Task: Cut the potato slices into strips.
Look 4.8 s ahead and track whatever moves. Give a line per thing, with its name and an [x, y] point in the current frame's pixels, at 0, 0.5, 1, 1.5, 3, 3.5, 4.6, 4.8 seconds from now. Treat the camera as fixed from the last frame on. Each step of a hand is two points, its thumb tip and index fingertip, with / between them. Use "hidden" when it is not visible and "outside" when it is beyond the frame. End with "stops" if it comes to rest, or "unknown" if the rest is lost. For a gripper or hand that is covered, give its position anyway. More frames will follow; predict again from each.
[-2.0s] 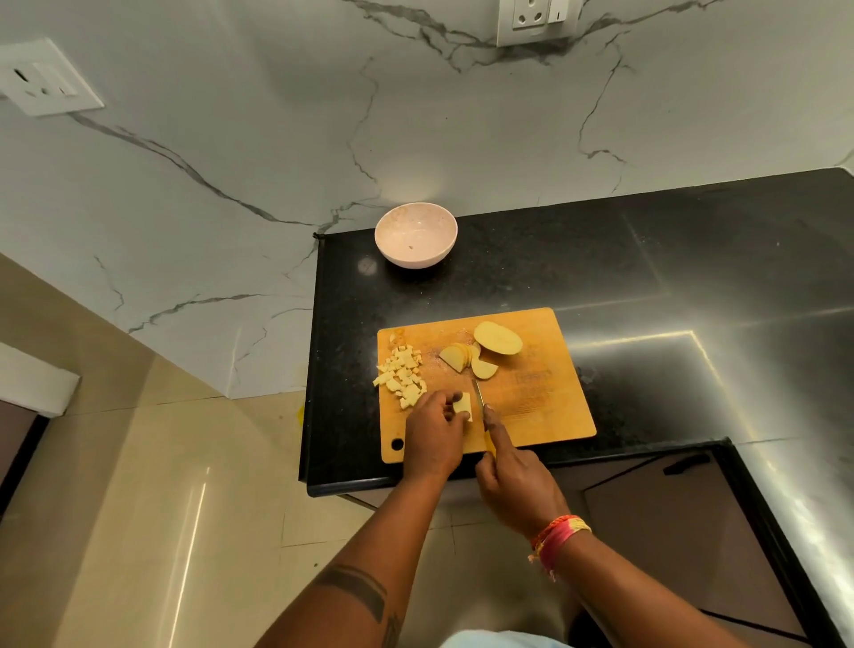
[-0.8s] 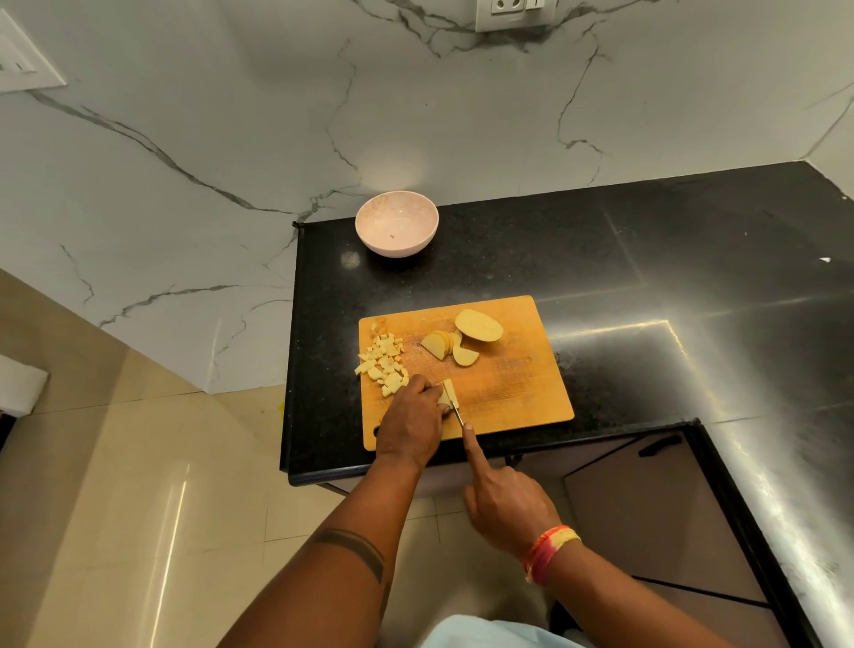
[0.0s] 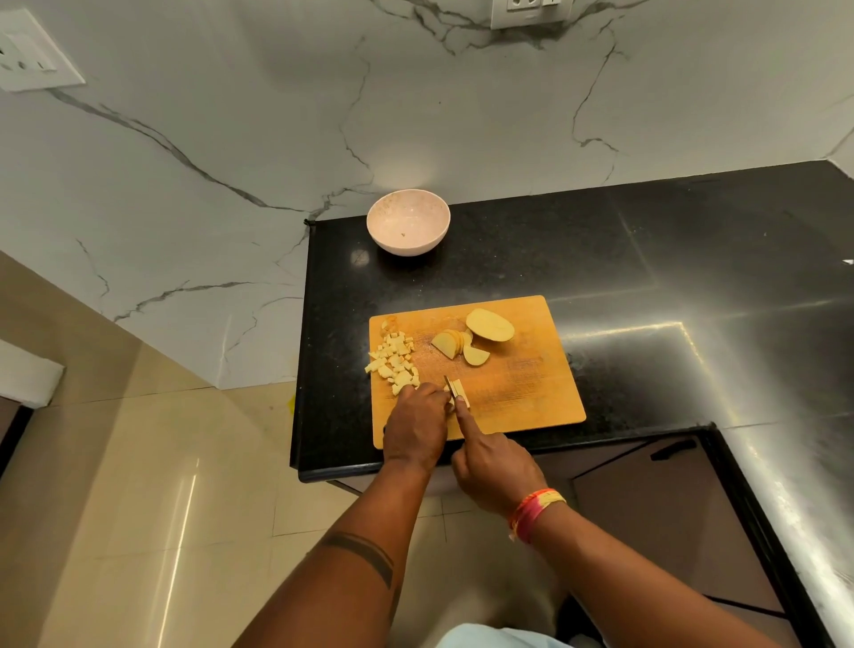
yellow-handled knife: [459, 406] [473, 434] [456, 414] [466, 425] [472, 406] [477, 426] [473, 428] [463, 409]
left hand: [449, 397]/[448, 394] [448, 401]/[447, 398] [444, 402]/[445, 397] [445, 401]/[445, 398] [453, 394]/[449, 373] [455, 391]/[449, 371] [450, 394]/[442, 370] [446, 397]/[441, 373]
right hand: [461, 444]/[463, 394] [485, 489]/[483, 428] [462, 454]/[461, 401] [475, 474]/[472, 414] [473, 449]/[476, 394] [488, 483]/[488, 420] [483, 477]/[481, 416] [470, 454]/[470, 398]

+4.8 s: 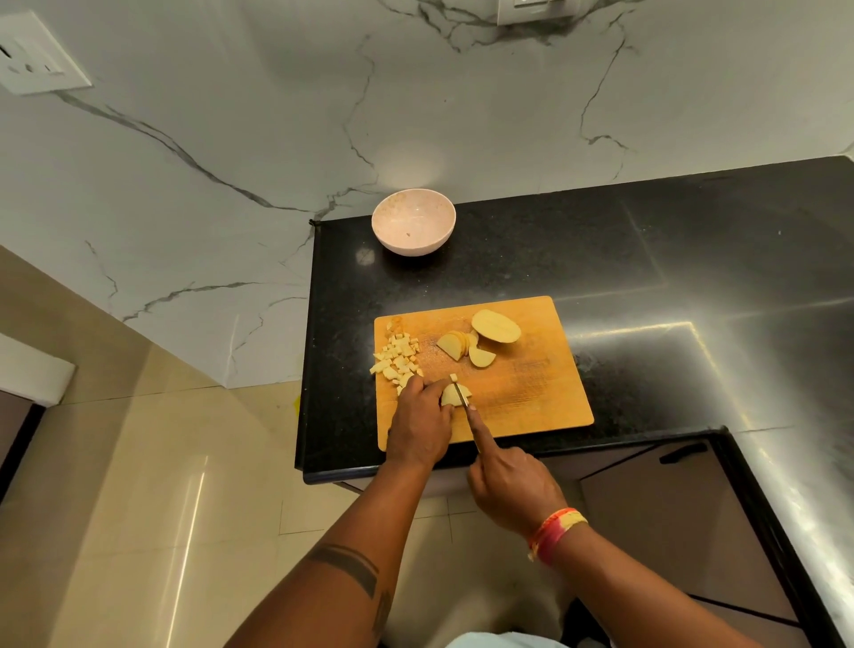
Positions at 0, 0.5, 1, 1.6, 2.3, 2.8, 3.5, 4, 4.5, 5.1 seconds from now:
yellow-handled knife: [468, 412] [471, 431] [455, 409] [479, 431] [436, 387] [478, 374] [490, 399] [486, 419] [466, 409] [482, 446]
potato slice: [455, 394] [455, 394] [455, 394] [456, 392] [426, 385] hidden hidden hidden hidden hidden
potato slice: [450, 346] [450, 346] [450, 346] [450, 346] [450, 346] [456, 341] [464, 389] [461, 402] [458, 402] [465, 404]
left hand: [451, 400]/[446, 375] [450, 397]/[444, 378] [442, 400]/[440, 384] [436, 386]/[434, 378] [415, 389]/[421, 383] [462, 348]/[450, 322] [468, 399]/[470, 366] [458, 407]/[454, 383] stops
right hand: [475, 458]/[476, 400] [482, 485]/[480, 421] [462, 451]/[460, 397] [492, 481]/[494, 418] [432, 433]/[444, 379] [476, 419]/[484, 362] [493, 446]/[497, 389] [495, 461]/[494, 404] [475, 450]/[474, 396] [499, 509]/[495, 442]

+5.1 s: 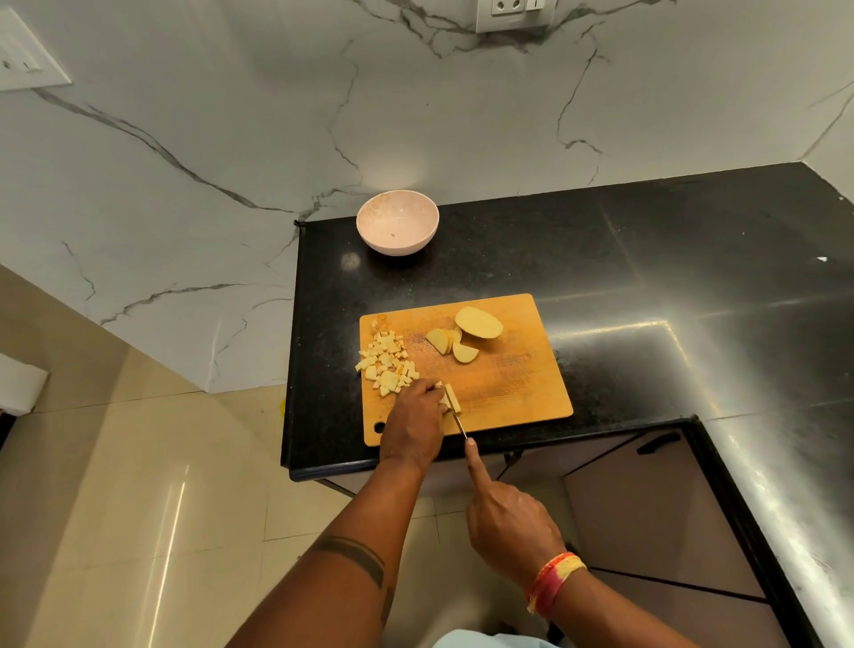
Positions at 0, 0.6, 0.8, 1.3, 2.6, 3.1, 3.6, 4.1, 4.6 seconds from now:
yellow-handled knife: [466, 437] [444, 401] [454, 425] [445, 410] [475, 405] [468, 400] [470, 409] [460, 394] [471, 421]
left hand: [442, 400]/[441, 383] [438, 397]/[441, 392] [438, 398]/[442, 393] [432, 398]/[435, 395] [451, 392]/[445, 365] [450, 390]/[446, 368] [451, 388]/[446, 370] [447, 388]/[447, 376] [450, 390]/[445, 367]
right hand: [483, 497]/[479, 432] [449, 440]/[449, 388] [464, 478]/[463, 417] [453, 455]/[452, 400] [481, 452]/[484, 396] [475, 445]/[478, 391] [482, 462]/[480, 402] [467, 441]/[467, 384] [484, 481]/[486, 415]

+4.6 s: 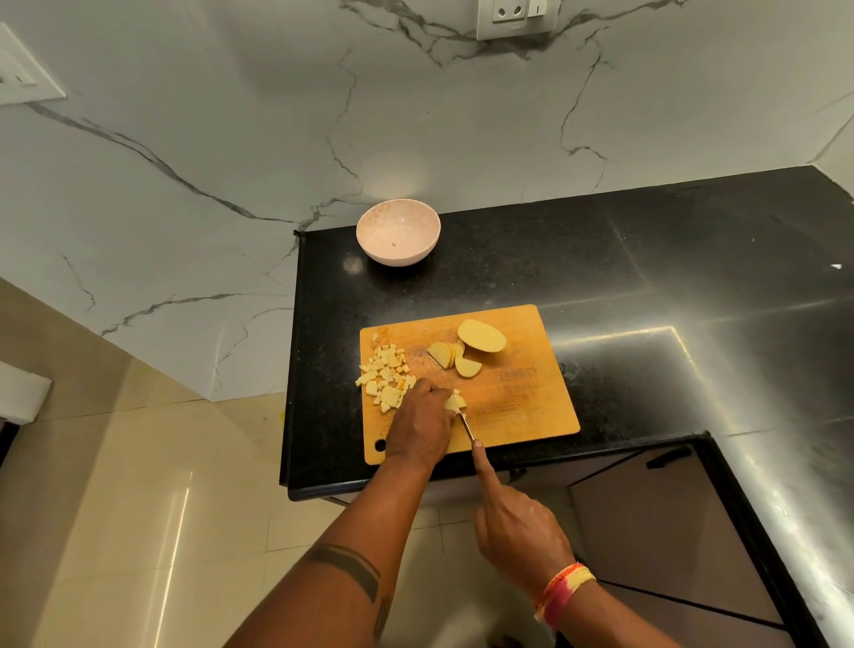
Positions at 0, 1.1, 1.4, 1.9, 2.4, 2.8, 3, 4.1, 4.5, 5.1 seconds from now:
yellow-handled knife: [474, 441] [463, 426] [450, 411] [462, 430] [448, 417] [470, 437] [479, 424] [432, 413] [468, 393] [474, 372]
potato slice: [455, 402] [450, 404] [454, 403] [451, 404] [453, 402] [451, 404] [453, 405] [417, 403] hidden hidden
left hand: [452, 406]/[447, 382] [442, 409]/[441, 388] [441, 403]/[441, 392] [438, 409]/[439, 392] [435, 404]/[436, 393] [435, 395]/[433, 384] [437, 400]/[437, 391] [410, 376]/[406, 370] [436, 359]/[438, 350] [448, 360]/[439, 330]
right hand: [488, 504]/[489, 435] [471, 478]/[472, 417] [457, 458]/[454, 402] [473, 486]/[471, 422] [456, 465]/[455, 407] [485, 497]/[485, 430] [486, 480]/[493, 418] [440, 439]/[432, 392] [470, 418]/[469, 371] [475, 397]/[476, 350]

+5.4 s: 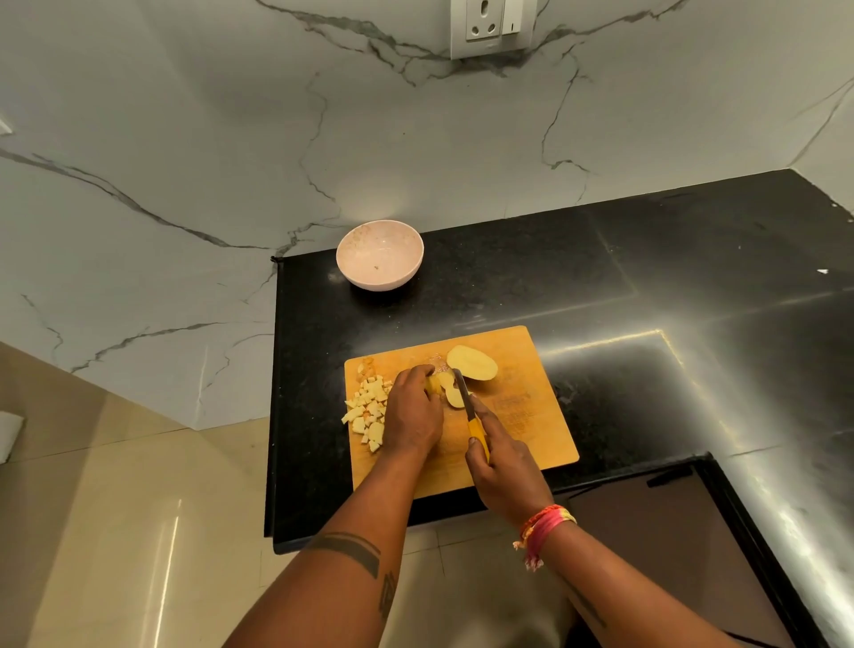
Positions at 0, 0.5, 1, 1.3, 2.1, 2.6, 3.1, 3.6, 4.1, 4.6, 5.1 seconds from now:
yellow-handled knife: [471, 413] [472, 418] [482, 464] [474, 468] [455, 446] [478, 487] [472, 477] [456, 460] [477, 491] [449, 455] [484, 486]
potato slice: [434, 383] [430, 380] [448, 441] stops
left hand: [433, 390]/[430, 363] [436, 384]/[430, 358] [449, 453]/[445, 419] [445, 451]/[441, 425] [443, 446]/[445, 436] [444, 448]/[444, 436] [444, 449]/[444, 443] [445, 447]/[446, 441] [444, 449]/[444, 446] [441, 447]/[441, 444] [447, 446]/[438, 431]
right hand: [472, 440]/[471, 392] [474, 447]/[472, 397] [488, 504]/[487, 447] [479, 511]/[480, 451] [467, 489]/[460, 431] [491, 544]/[487, 475] [480, 528]/[479, 462] [469, 508]/[463, 446] [490, 547]/[488, 479] [464, 502]/[456, 442] [501, 543]/[498, 474]

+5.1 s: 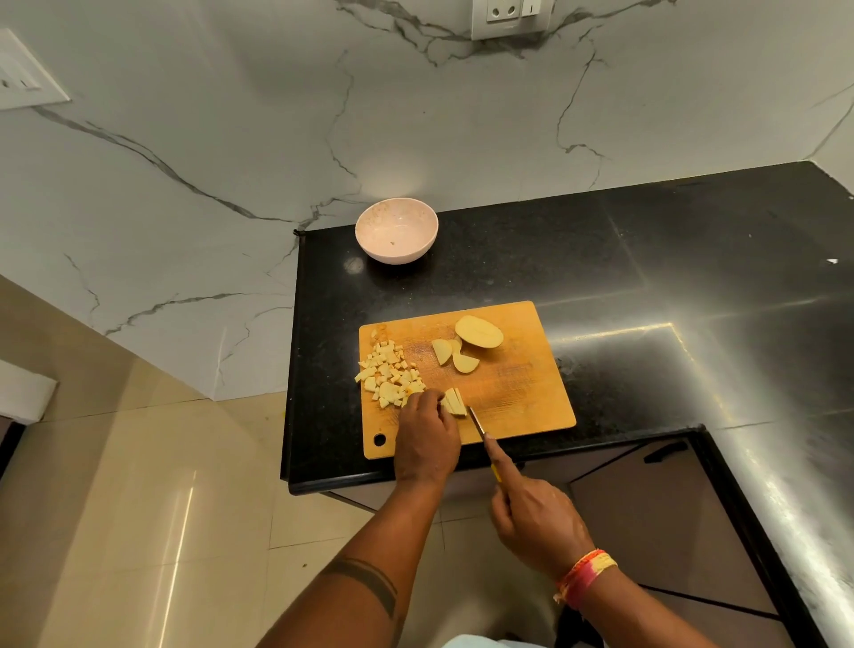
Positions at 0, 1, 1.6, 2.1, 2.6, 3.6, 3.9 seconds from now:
yellow-handled knife: [484, 437] [487, 421] [466, 399] [478, 427] [466, 415] [474, 439] [464, 421]
left hand: [452, 402]/[444, 390] [460, 401]/[453, 375] [459, 395]/[457, 382] [458, 399]/[449, 374] [454, 398]/[451, 384] [449, 400]/[445, 382] [444, 402]/[441, 385]
right hand: [497, 488]/[498, 426] [493, 466]/[497, 411] [474, 445]/[474, 391] [488, 480]/[491, 420] [477, 470]/[477, 410] [485, 495]/[486, 432] [474, 473]/[475, 413]

